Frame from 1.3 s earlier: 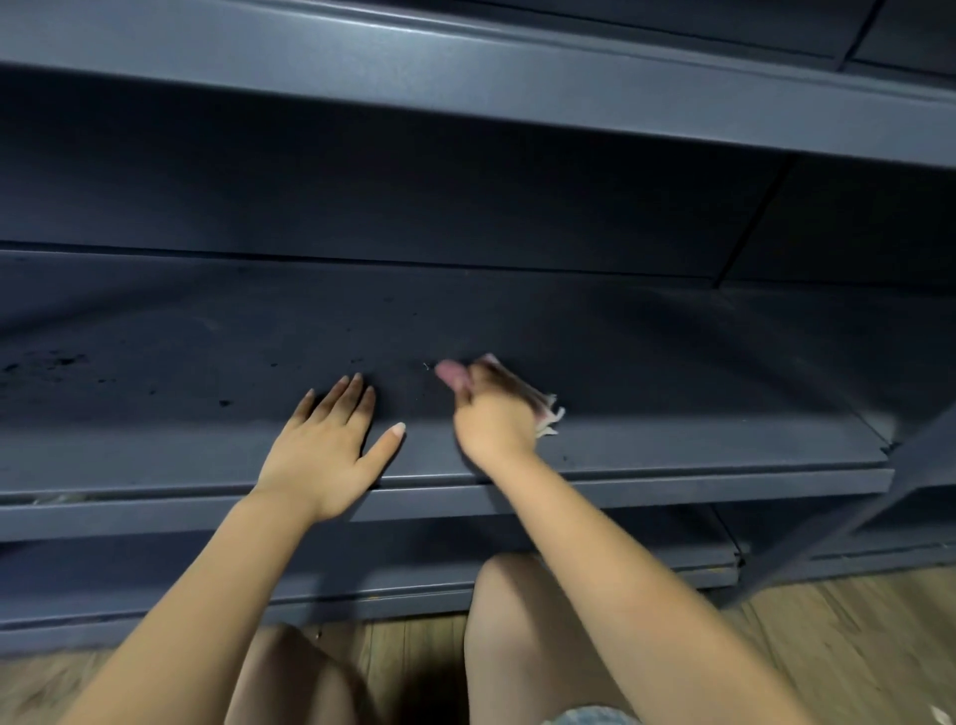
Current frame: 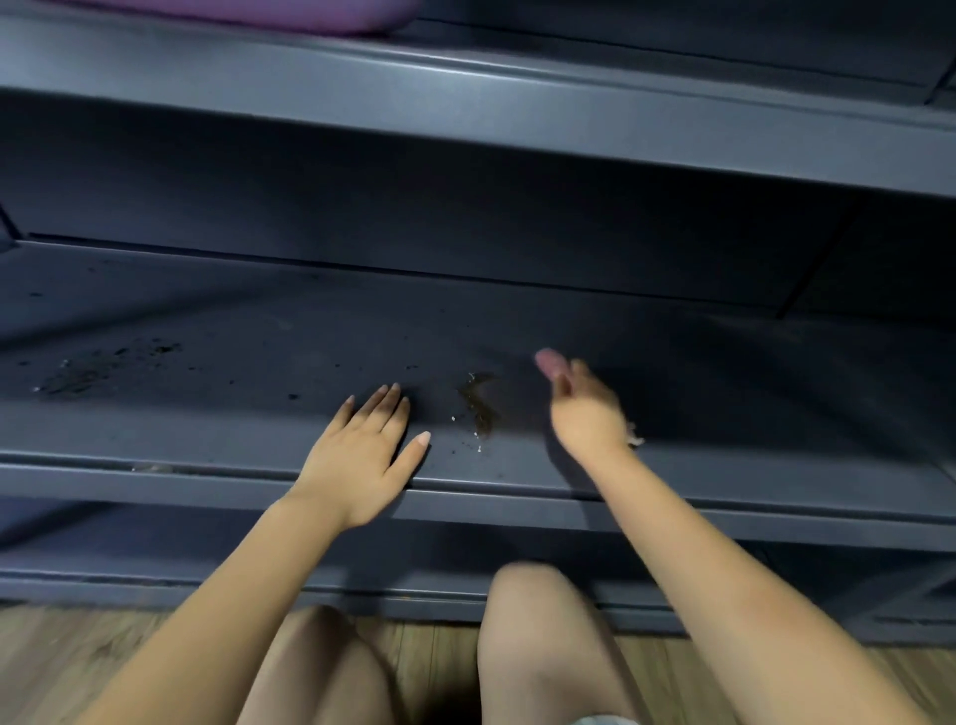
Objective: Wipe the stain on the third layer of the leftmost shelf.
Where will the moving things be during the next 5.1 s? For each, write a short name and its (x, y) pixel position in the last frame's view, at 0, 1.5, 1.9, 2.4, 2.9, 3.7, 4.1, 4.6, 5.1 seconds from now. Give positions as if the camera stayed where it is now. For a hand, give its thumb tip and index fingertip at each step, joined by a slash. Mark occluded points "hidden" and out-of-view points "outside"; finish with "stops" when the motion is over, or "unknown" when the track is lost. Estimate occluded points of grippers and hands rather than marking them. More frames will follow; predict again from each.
pink cleaning cloth: (562, 375) (435, 344) (491, 318) (494, 300) (375, 313) (452, 343) (479, 346) (373, 385) (388, 371)
left hand: (429, 438)/(409, 386) (376, 422)/(351, 381) (360, 407)/(335, 366) (361, 409)/(331, 368) (361, 411)/(327, 387) (347, 409)/(330, 359) (244, 412)/(268, 368) (241, 414)/(260, 380) (215, 415)/(257, 362)
right hand: (563, 366)/(554, 371) (433, 336)/(426, 335) (477, 312)/(476, 306) (490, 297)/(494, 300) (364, 317)/(354, 308) (440, 339)/(425, 328) (475, 339)/(467, 340) (351, 366)/(353, 376) (362, 349)/(371, 355)

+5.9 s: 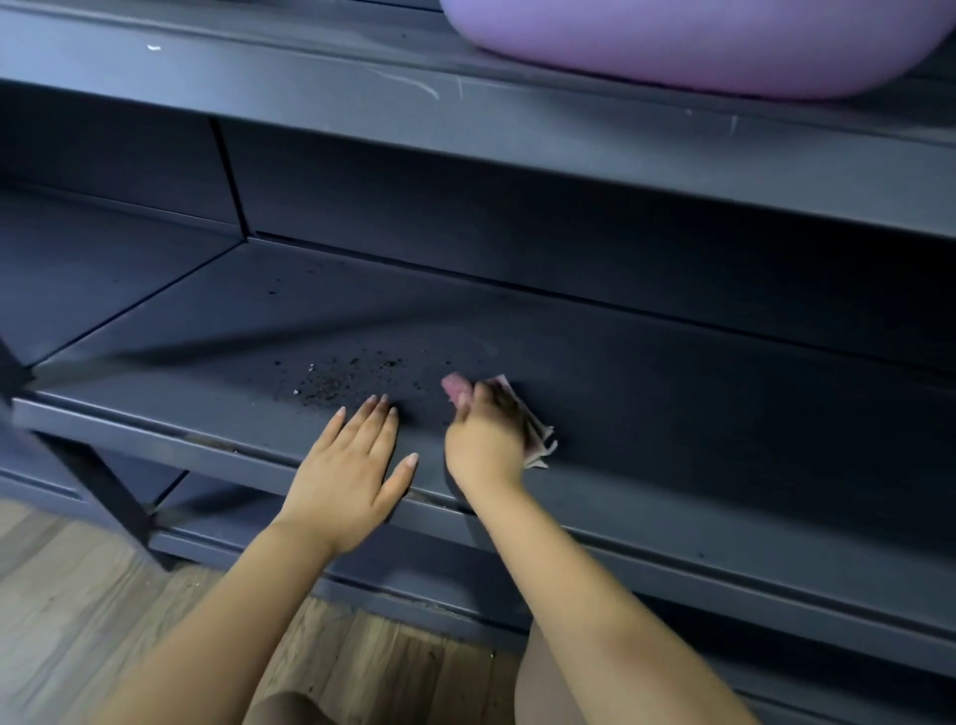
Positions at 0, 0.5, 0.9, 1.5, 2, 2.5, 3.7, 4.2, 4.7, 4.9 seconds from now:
pink cleaning cloth: (490, 407) (587, 436) (495, 391) (444, 379) (472, 342) (532, 329) (381, 355) (433, 334) (463, 296) (378, 313)
left hand: (409, 441)/(372, 430) (410, 444)/(373, 435) (395, 466)/(390, 389) (386, 442)/(350, 423) (384, 438)/(349, 415) (376, 435)/(348, 379) (369, 429)/(346, 396) (301, 406)/(273, 382) (275, 401)/(257, 371) (273, 400)/(258, 370)
right hand: (465, 383)/(461, 400) (561, 425)/(559, 441) (493, 383)/(492, 386) (439, 371)/(433, 359) (456, 341)/(452, 325) (523, 326)/(525, 318) (372, 354)/(355, 336) (425, 334)/(404, 332) (447, 294)/(454, 286) (363, 318)/(350, 311)

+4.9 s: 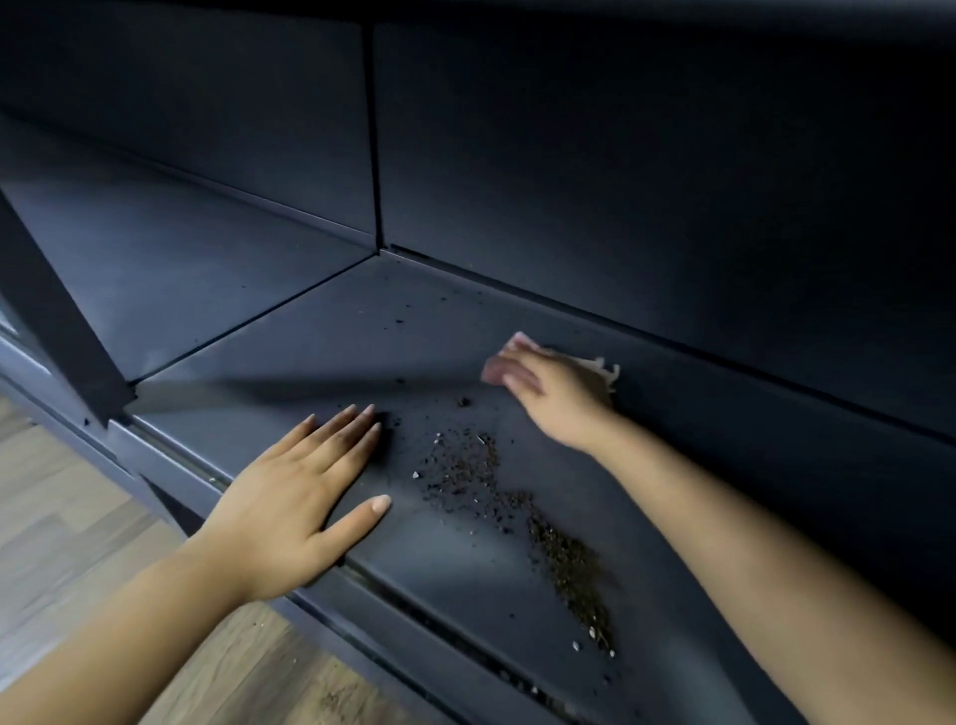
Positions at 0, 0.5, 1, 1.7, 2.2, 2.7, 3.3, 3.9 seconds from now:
pink cleaning cloth: (523, 368) (599, 333) (444, 381) (426, 364) (491, 301) (410, 320) (370, 353) (403, 286)
left hand: (387, 483)/(372, 426) (353, 458)/(337, 411) (352, 461)/(338, 408) (322, 434)/(304, 392) (321, 437)/(302, 393) (324, 436)/(303, 394) (322, 436)/(301, 392) (288, 420)/(274, 380)
right hand: (505, 373)/(487, 359) (595, 334)/(575, 334) (429, 399)/(400, 380) (411, 383)/(388, 365) (483, 301)/(474, 303) (417, 331)/(389, 333) (357, 370)/(341, 356) (395, 289)/(374, 294)

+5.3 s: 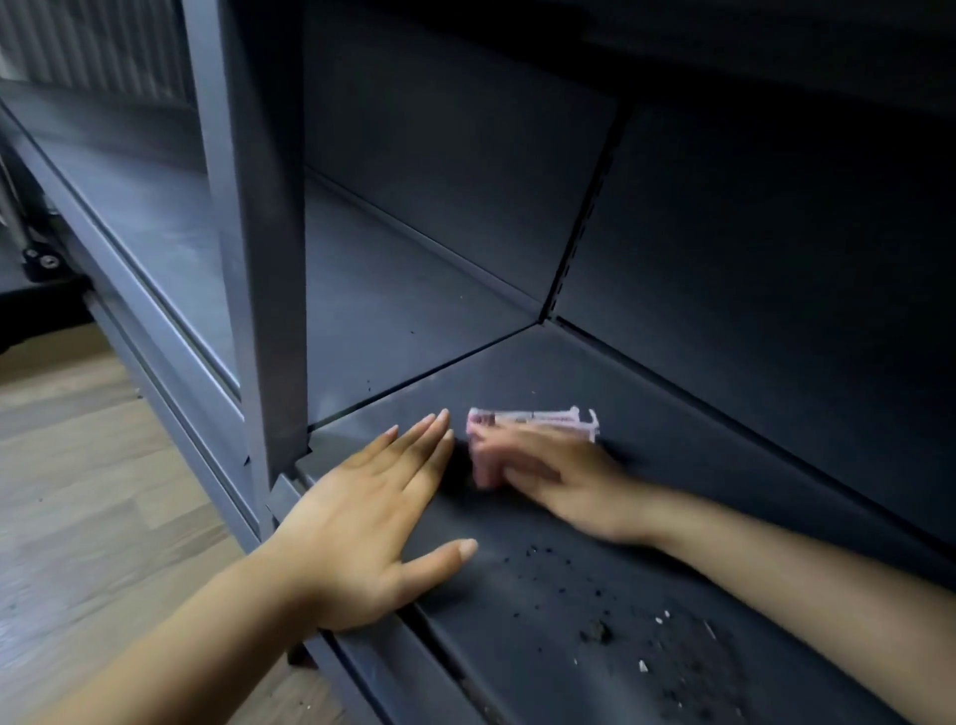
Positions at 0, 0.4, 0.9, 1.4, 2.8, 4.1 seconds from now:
pink cleaning cloth: (508, 442) (543, 371) (579, 538) (890, 578) (671, 413) (645, 386)
left hand: (468, 524)/(433, 436) (470, 523)/(438, 450) (468, 521)/(429, 452) (528, 582)/(499, 441) (596, 561)/(550, 439) (588, 553)/(548, 436)
right hand: (502, 466)/(469, 444) (533, 379)/(517, 368) (578, 544)/(547, 514) (870, 566)/(843, 553) (658, 408)/(652, 406) (646, 389)/(623, 376)

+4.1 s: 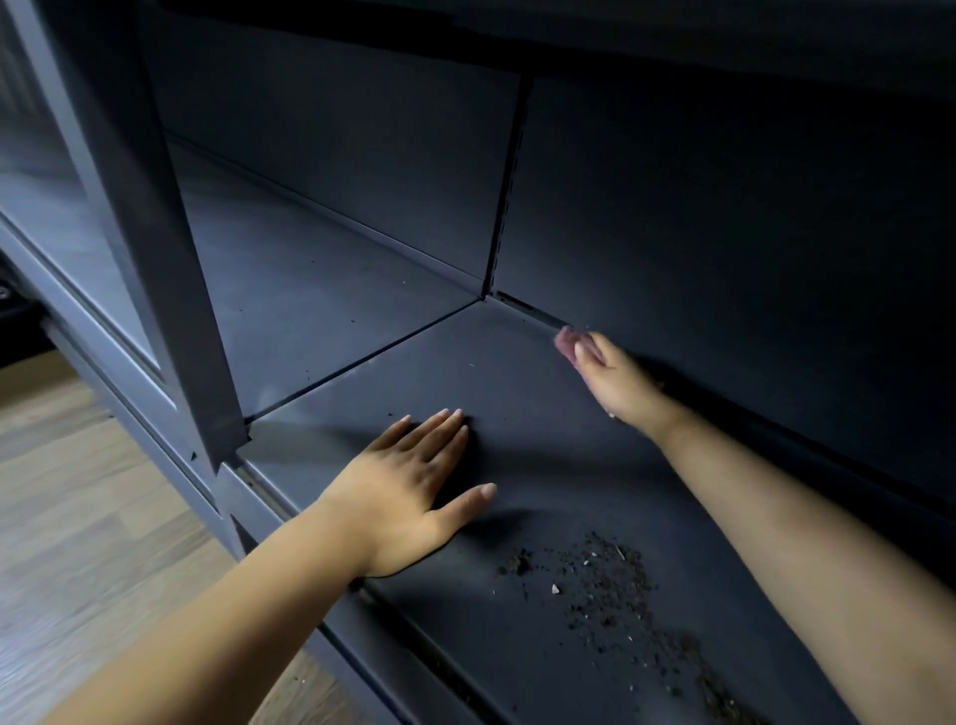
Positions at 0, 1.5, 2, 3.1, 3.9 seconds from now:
pink cleaning cloth: (575, 347) (408, 376) (342, 477) (331, 502) (486, 450)
left hand: (481, 492)/(476, 402) (307, 495)/(292, 438) (270, 520)/(264, 437) (243, 543)/(246, 436) (394, 640)/(399, 481)
right hand: (575, 349)/(555, 340) (397, 367)/(381, 379) (338, 497)/(299, 496) (316, 526)/(278, 545) (479, 470)/(462, 470)

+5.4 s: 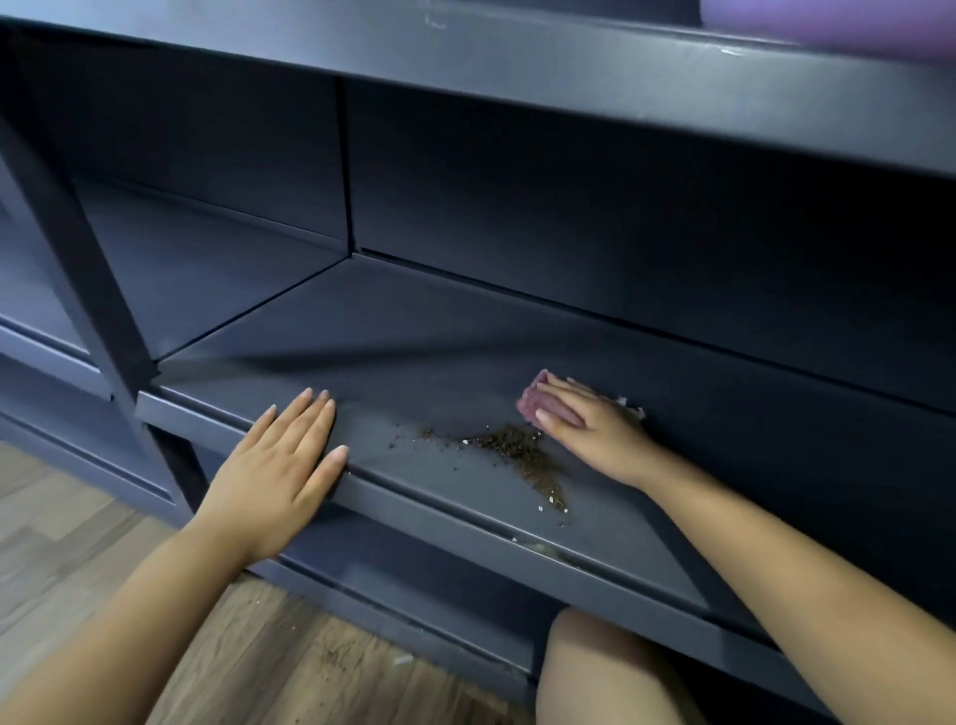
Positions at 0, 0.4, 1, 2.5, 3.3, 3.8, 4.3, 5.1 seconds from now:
pink cleaning cloth: (556, 402) (445, 396) (509, 443) (490, 409) (378, 377) (446, 391) (408, 414) (442, 413)
left hand: (342, 441)/(317, 412) (330, 457)/(316, 387) (337, 453)/(324, 398) (345, 479)/(319, 415) (295, 467)/(279, 403) (292, 466)/(284, 400) (323, 457)/(306, 417) (292, 477)/(290, 394)
right hand: (533, 411)/(529, 378) (443, 385)/(433, 388) (499, 431)/(494, 431) (476, 392)/(472, 394) (373, 381)/(348, 377) (441, 376)/(419, 371) (393, 406)/(395, 405) (439, 402)/(424, 410)

